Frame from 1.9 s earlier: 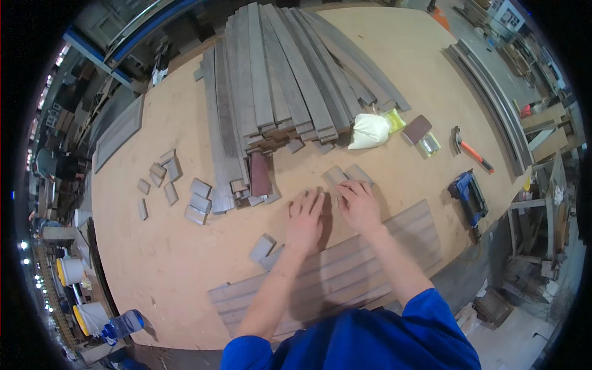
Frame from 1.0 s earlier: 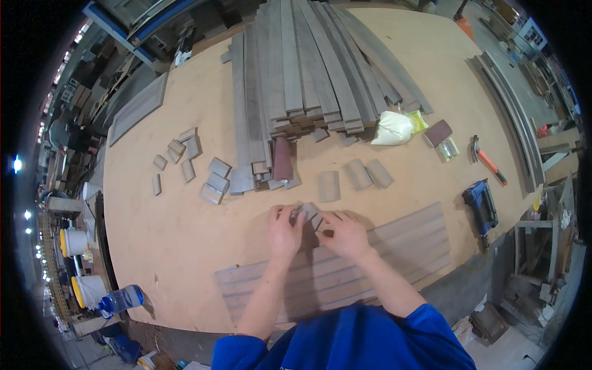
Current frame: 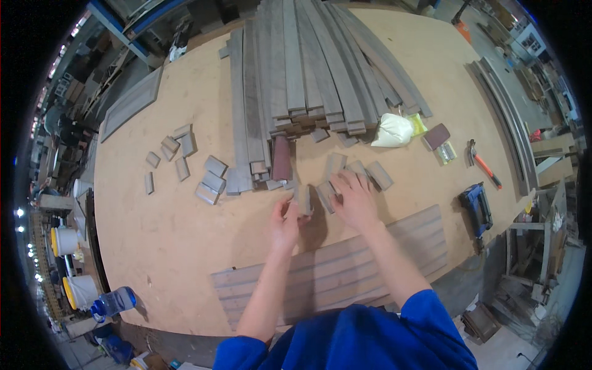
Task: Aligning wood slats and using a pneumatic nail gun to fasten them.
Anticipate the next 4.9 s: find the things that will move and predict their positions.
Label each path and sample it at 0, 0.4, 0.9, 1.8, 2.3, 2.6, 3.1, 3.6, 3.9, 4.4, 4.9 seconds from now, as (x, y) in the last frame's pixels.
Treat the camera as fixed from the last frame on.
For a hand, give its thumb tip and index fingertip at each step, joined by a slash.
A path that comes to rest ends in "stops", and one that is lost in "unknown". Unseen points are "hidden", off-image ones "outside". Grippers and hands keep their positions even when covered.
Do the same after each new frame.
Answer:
small grey wood block: (335, 167) (351, 165) stops
small grey wood block: (297, 202) (303, 204) (300, 203) (303, 204) (310, 208) (343, 235) (365, 297) (355, 302) (364, 296) (368, 290) (377, 298)
small grey wood block: (304, 198) (316, 191) (319, 192) (316, 186) (323, 195) stops
small grey wood block: (327, 196) (333, 196) (341, 188) (347, 191) stops
left hand: (294, 202)/(296, 196) (310, 204)/(301, 190) (304, 217)/(292, 205) (308, 221)/(295, 204) (313, 220)/(299, 207) (340, 251)/(327, 232) (352, 285)/(353, 290) (346, 285)/(339, 293) (350, 289)/(352, 287) (348, 285)/(352, 277) (365, 294)/(364, 290)
right hand: (335, 197)/(333, 178) (331, 213)/(327, 195) (334, 223)/(332, 204) (313, 204)/(309, 193) (326, 225)/(331, 206) (340, 237)/(334, 231) (357, 301)/(359, 296) (346, 309)/(350, 302) (357, 303)/(358, 299) (371, 295)/(367, 289) (367, 302)/(368, 296)

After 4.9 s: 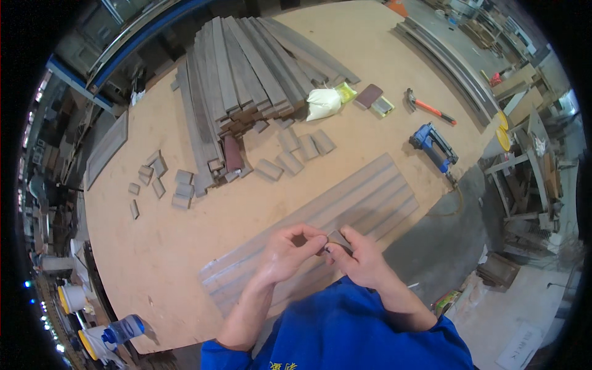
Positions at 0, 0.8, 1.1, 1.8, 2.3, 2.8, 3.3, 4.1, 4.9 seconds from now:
small grey wood block: (337, 240) (336, 238) (333, 243) (342, 135) stops
small grey wood block: (181, 202) (181, 202) (181, 202) (181, 202) (181, 202) (181, 202) (181, 202) (194, 210) (324, 228)
left hand: (323, 239)/(324, 238) (319, 237)/(322, 237) (326, 233)/(318, 242) (325, 224)/(324, 211) outside/(319, 323) (329, 261)/(323, 227) (359, 187)/(361, 177) (208, 226)/(200, 209) (308, 225)/(315, 223)
right hand: (329, 248)/(331, 244) (327, 245)/(331, 244) (320, 252)/(326, 243) (361, 140)/(369, 130) (379, 184)/(382, 163) (310, 224)/(309, 206) (362, 218)/(367, 202) (353, 223)/(356, 207) (339, 230)/(334, 218)

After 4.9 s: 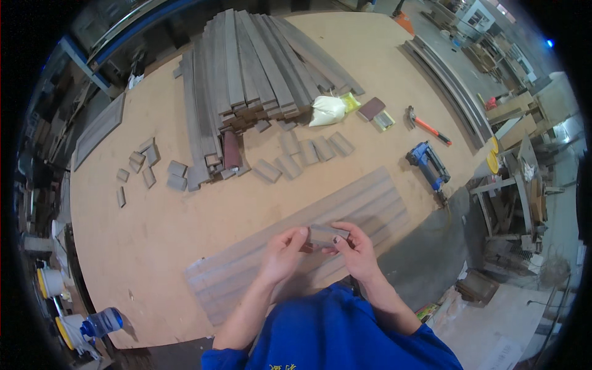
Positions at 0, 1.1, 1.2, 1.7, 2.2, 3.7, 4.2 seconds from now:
small grey wood block: (326, 236) (310, 238) (311, 234) (358, 140) stops
small grey wood block: (177, 182) (177, 182) (177, 182) (177, 182) (177, 182) (174, 178) (180, 199)
left hand: (306, 231)/(312, 230) (293, 225)/(296, 233) (294, 226)/(296, 230) (296, 234)/(298, 228) (288, 223)/(288, 217) (192, 202)/(188, 190) (182, 214)/(178, 200)
right hand: (335, 238)/(331, 226) (309, 247)/(314, 225) (309, 246)/(311, 222) (360, 148)/(369, 136) (277, 188)/(274, 175) (333, 193)/(332, 184) (329, 192)/(330, 183)

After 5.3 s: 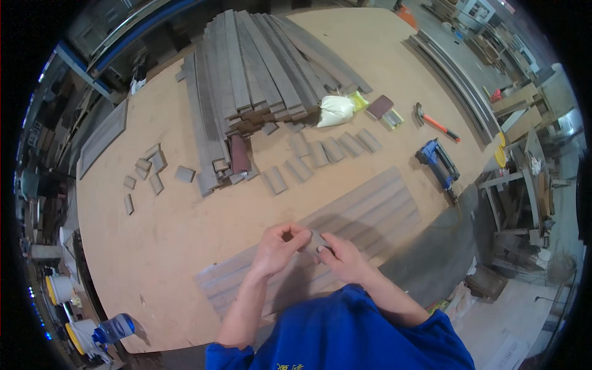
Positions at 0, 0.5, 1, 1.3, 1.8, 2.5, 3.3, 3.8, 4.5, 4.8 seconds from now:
small grey wood block: (316, 242) (318, 235) (308, 239) (298, 192) (295, 170) stops
small grey wood block: (184, 174) (184, 174) (184, 174) (184, 174) (184, 174) (169, 182) (311, 247) (318, 251) (314, 233) (336, 176)
left hand: (308, 234)/(309, 234) (303, 230)/(308, 226) (302, 224)/(295, 233) (267, 206)/(251, 194) (266, 213)/(244, 194) (184, 191)/(181, 177) (287, 237)/(293, 238) (299, 245)/(304, 244) (292, 234)/(295, 232) (277, 236)/(278, 228)
right hand: (320, 250)/(315, 243) (323, 242)/(317, 235) (310, 242)/(309, 234) (307, 193)/(307, 185) (290, 177)/(292, 168) (310, 247)/(308, 242) (315, 252)/(307, 243) (320, 257)/(313, 247) (319, 237)/(317, 226) (343, 178)/(343, 167)

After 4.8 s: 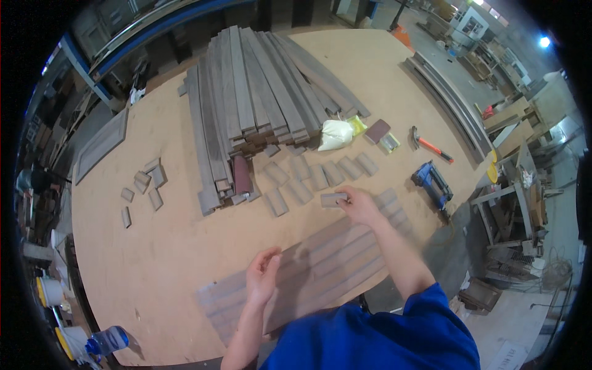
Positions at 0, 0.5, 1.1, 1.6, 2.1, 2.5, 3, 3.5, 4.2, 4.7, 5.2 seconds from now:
small grey wood block: (318, 177) (314, 175) (313, 248) (317, 262) (306, 261) (315, 197) (313, 176) stops
small grey wood block: (333, 173) (333, 173) (333, 173) (333, 173) (333, 173) (333, 173) (334, 170) (318, 222) (324, 250) (344, 195) (328, 172)
left hand: (277, 258)/(277, 249) (279, 261)/(280, 254) (295, 242)/(301, 237) (301, 252)/(307, 257) (290, 257)/(293, 241) (279, 260)/(276, 241) (275, 264)/(275, 252) (288, 249)/(290, 239) (306, 251)/(306, 238) (284, 256)/(280, 244) (272, 258)/(272, 250)
right hand: (339, 200)/(339, 190) (314, 189)/(323, 174) (324, 260)/(318, 237) (326, 274)/(322, 252) (317, 273)/(312, 252) (319, 215)/(324, 197) (331, 181)/(335, 164) (320, 209)/(319, 210) (327, 241)/(325, 242) (352, 200)/(352, 193) (348, 171)/(353, 159)

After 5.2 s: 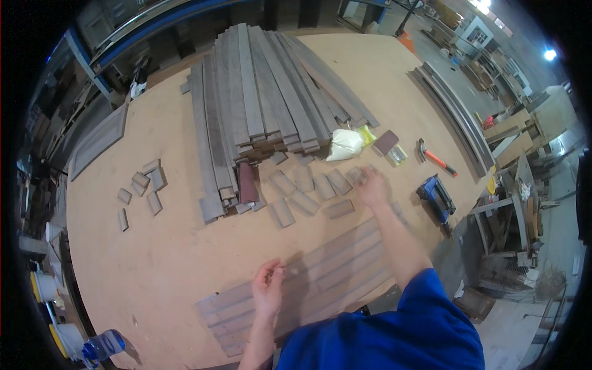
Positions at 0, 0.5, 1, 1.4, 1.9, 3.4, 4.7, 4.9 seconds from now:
small grey wood block: (356, 177) (340, 237) (331, 274) (347, 245) (357, 184) stops
small grey wood block: (154, 203) (154, 203) (154, 203) (154, 203) (154, 203) (289, 265) (258, 243) (268, 230)
left hand: (279, 269)/(279, 261) (292, 263)/(296, 257) (314, 261)/(316, 265) (312, 270)/(312, 257) (302, 278)/(302, 269) (272, 270)/(272, 262) (252, 238)/(250, 230) (246, 225)/(244, 217)
right hand: (357, 182)/(362, 169) (340, 247)/(335, 225) (325, 285)/(324, 263) (343, 256)/(347, 233) (354, 186)/(358, 170) (298, 267)/(291, 269) (317, 278)/(313, 260) (318, 270)/(314, 255)

